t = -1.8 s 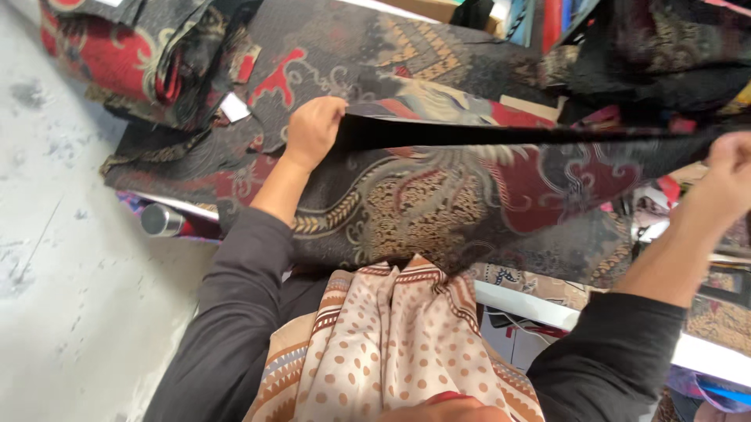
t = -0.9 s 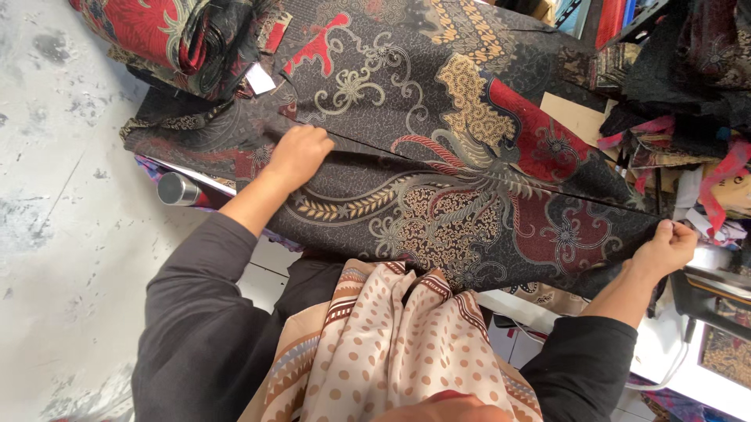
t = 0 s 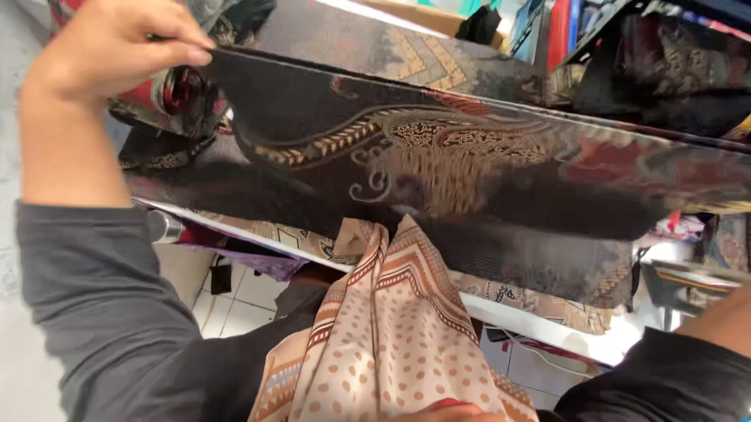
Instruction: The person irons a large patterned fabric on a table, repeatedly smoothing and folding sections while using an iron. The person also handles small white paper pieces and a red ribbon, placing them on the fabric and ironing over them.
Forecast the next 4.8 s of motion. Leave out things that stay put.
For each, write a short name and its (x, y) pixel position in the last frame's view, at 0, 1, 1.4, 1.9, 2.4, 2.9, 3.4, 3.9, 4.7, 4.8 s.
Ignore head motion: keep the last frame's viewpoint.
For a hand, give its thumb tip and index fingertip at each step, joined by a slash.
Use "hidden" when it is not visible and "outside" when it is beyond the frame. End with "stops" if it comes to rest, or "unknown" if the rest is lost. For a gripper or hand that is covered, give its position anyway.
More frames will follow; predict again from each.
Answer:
black and red batik fabric panel: (458, 158) (450, 96) (411, 178) (415, 180) (409, 181) (407, 181) (412, 176) (404, 192) (409, 172) (410, 170)
left hand: (198, 50)/(199, 43) (192, 62)/(193, 63) (280, 223)/(292, 209) (313, 242)/(317, 243) (379, 252)/(393, 239) (375, 252)/(392, 237) (374, 251)/(393, 236) (383, 213)/(384, 180) (445, 113)/(442, 110) (447, 110)/(443, 108)

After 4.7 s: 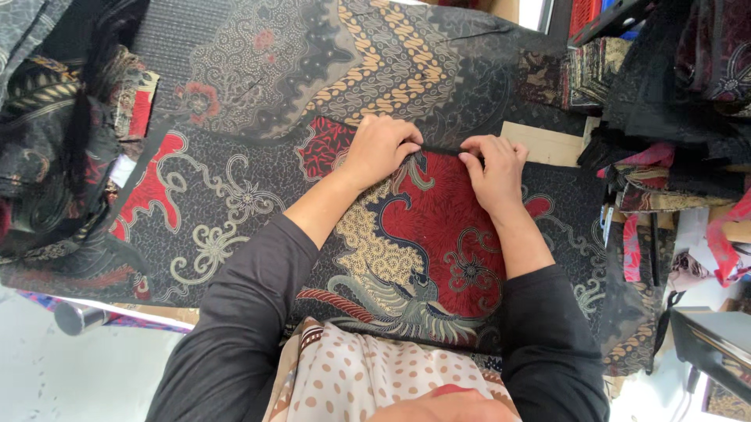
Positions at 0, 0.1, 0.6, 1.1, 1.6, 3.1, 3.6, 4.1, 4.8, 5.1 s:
black and red batik fabric panel: (375, 234) (376, 235) (377, 237) (373, 229) (366, 233) (380, 257) (253, 260) (247, 298) (375, 358) (355, 307)
left hand: (419, 150)/(415, 146) (421, 147)/(416, 144) (346, 141)/(339, 125) (322, 129)/(314, 113) (303, 134)/(293, 121) (403, 362)/(401, 316) (237, 275)/(232, 258) (275, 353)/(243, 346) (206, 363)/(192, 361) (233, 382)/(241, 372)
right hand: (463, 157)/(467, 154) (464, 154)/(468, 153) (543, 180)/(555, 167) (588, 181)/(597, 174) (574, 184)/(584, 178) (594, 326)/(607, 307) (288, 342)/(276, 326) (368, 329)/(339, 326) (524, 301)/(522, 287) (516, 343)/(496, 334)

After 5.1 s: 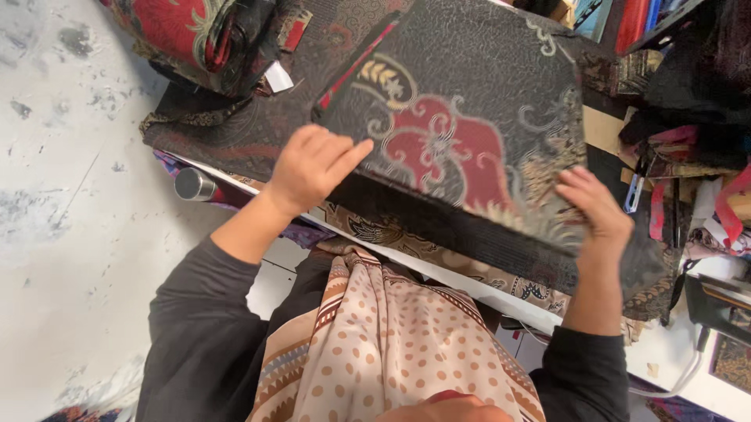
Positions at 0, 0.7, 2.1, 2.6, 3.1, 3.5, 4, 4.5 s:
black and red batik fabric panel: (458, 123) (430, 184) (451, 182) (407, 173) (380, 170) (379, 170) (378, 170) (417, 116)
red ribbon with white tag: (732, 188) (732, 188) (732, 188) (732, 188) (732, 188) (741, 173) outside (493, 156)
left hand: (344, 165)/(358, 151) (376, 146)/(381, 121) (398, 150)/(405, 125) (395, 162)/(399, 153) (376, 168)/(375, 152) (377, 167)/(377, 152) (373, 172)/(373, 155) (411, 162)/(414, 144)
right hand: (572, 208)/(559, 190) (496, 215)/(522, 193) (504, 214)/(523, 186) (498, 226)/(490, 222) (652, 198)/(659, 193) (697, 189)/(708, 197) (697, 118)/(689, 127) (419, 218)/(439, 177)

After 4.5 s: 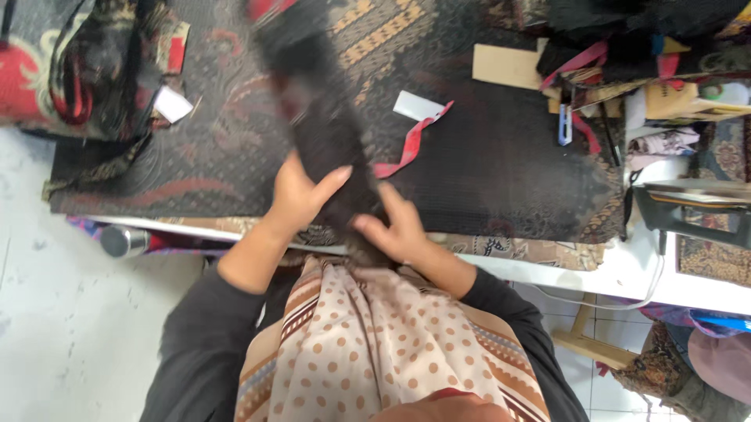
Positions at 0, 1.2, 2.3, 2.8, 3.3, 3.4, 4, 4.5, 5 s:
black and red batik fabric panel: (323, 123) (381, 148) (384, 167) (386, 170) (394, 169) stops
red ribbon with white tag: (414, 138) (356, 131) (382, 170) (379, 181) (391, 173) (398, 167) (394, 169) (387, 156) (396, 153)
left hand: (334, 171)/(332, 151) (349, 117)/(365, 120) (378, 169)/(376, 166) (385, 184)/(379, 176) (386, 178)/(383, 172) (393, 172)/(394, 168) (391, 172)/(398, 164) (385, 169)/(368, 125) (387, 177)/(389, 147)
right hand: (362, 225)/(369, 176) (421, 131)/(422, 129) (394, 186)/(390, 182) (388, 171)/(385, 162) (415, 177)/(418, 175) (411, 179)/(414, 177) (401, 170)/(395, 168) (396, 176)/(392, 170) (394, 178)/(396, 173)

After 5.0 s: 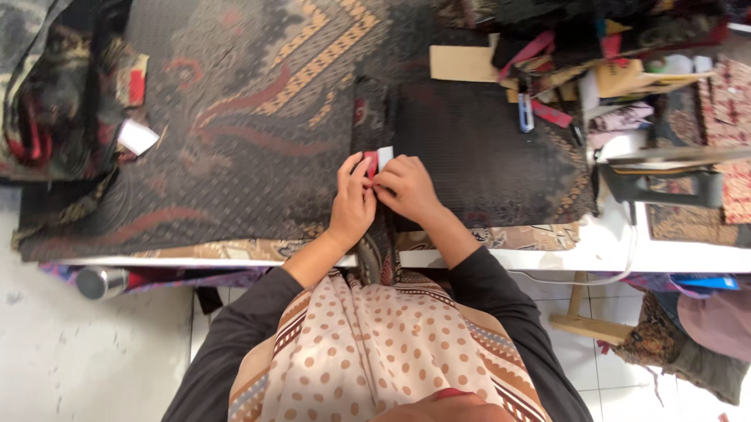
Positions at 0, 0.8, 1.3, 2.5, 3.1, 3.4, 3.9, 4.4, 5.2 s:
black and red batik fabric panel: (375, 176) (383, 175) (388, 175) hidden hidden hidden hidden hidden (641, 67)
red ribbon with white tag: (373, 164) (381, 164) (391, 172) hidden hidden hidden hidden hidden (707, 55)
stack of small batik pieces with white strips: hidden hidden hidden outside outside outside outside (360, 197) (208, 184)
left hand: (368, 188)/(366, 159) (378, 178)/(374, 175) (375, 177)/(361, 141) (291, 163)/(283, 146) outside outside outside (385, 240)/(368, 200) (170, 190)/(158, 181)
right hand: (375, 189)/(376, 183) (382, 173)/(379, 173) (387, 185)/(406, 157) (445, 109)/(462, 60) (429, 114)/(433, 86) (429, 114)/(433, 85) (424, 123)/(430, 95) (373, 188)/(366, 179) (526, 181)/(554, 156)

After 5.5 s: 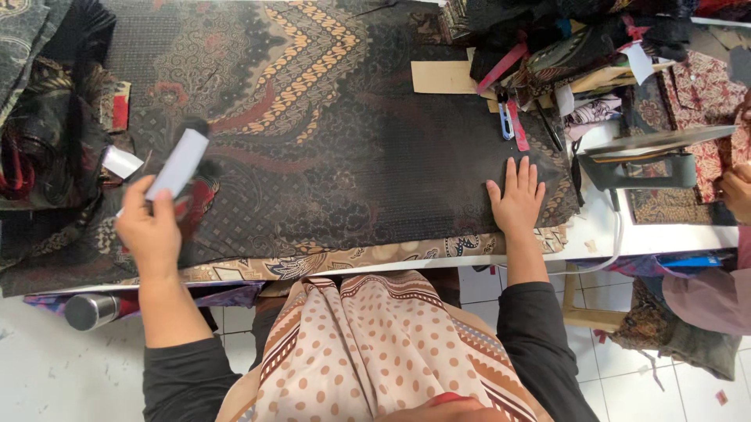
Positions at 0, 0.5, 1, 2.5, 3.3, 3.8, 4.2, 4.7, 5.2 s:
clothes iron: (643, 158) (643, 158) (643, 158) (375, 197) (385, 202) (454, 198) (408, 204) (320, 215) (444, 200)
stack of small batik pieces with white strips: (188, 188) (185, 203) (130, 251) stops
small batik piece with white strip: hidden hidden (352, 221) hidden (269, 196) (367, 224) (352, 224) hidden hidden
small batik piece with white strip: hidden hidden (180, 207) (180, 207) (180, 207) (180, 207) (180, 207) (174, 201) (356, 242)
left hand: (163, 194)/(155, 180) (150, 198)/(140, 195) (324, 212)/(326, 201) (311, 215)/(309, 205) (242, 210)/(244, 198) (347, 218)/(345, 216) (341, 226)/(338, 215) (154, 206)/(138, 205) (331, 233)/(333, 221)
right hand: (490, 180)/(513, 157) (497, 193)/(520, 166) (659, 177)/(676, 182) (357, 204)/(380, 187) (362, 206)/(387, 188) (427, 182)/(454, 175) (391, 203)/(414, 191) (296, 218)/(317, 197) (411, 183)/(436, 172)

